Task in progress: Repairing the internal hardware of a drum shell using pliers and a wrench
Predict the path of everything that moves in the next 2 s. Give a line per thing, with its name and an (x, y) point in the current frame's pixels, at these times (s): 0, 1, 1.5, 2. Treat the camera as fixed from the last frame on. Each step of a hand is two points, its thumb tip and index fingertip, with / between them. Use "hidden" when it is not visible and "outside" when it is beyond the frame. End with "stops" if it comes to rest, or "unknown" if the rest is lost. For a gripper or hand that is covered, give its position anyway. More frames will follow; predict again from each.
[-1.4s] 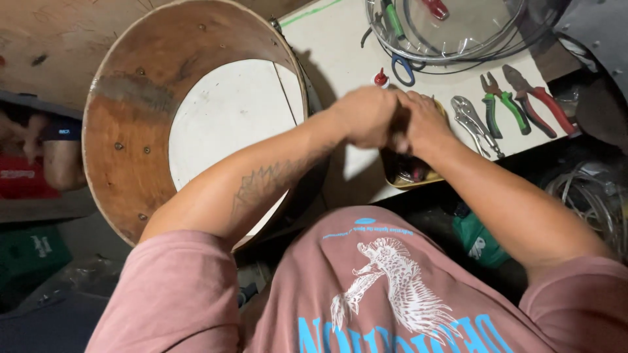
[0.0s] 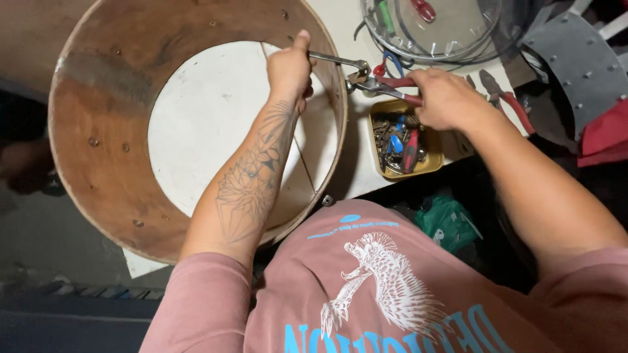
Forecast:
small silver wrench: (332, 59) (327, 16) (325, 61) (311, 63)
pliers with dark red handles: (390, 88) (397, 120) (410, 124) (388, 142)
left hand: (304, 30)/(309, 56) (319, 22)/(319, 41) (308, 86)/(317, 71) (303, 82)/(298, 89)
right hand: (426, 118)/(406, 82) (426, 141)/(397, 122) (422, 139)/(421, 126) (361, 59)/(361, 63)

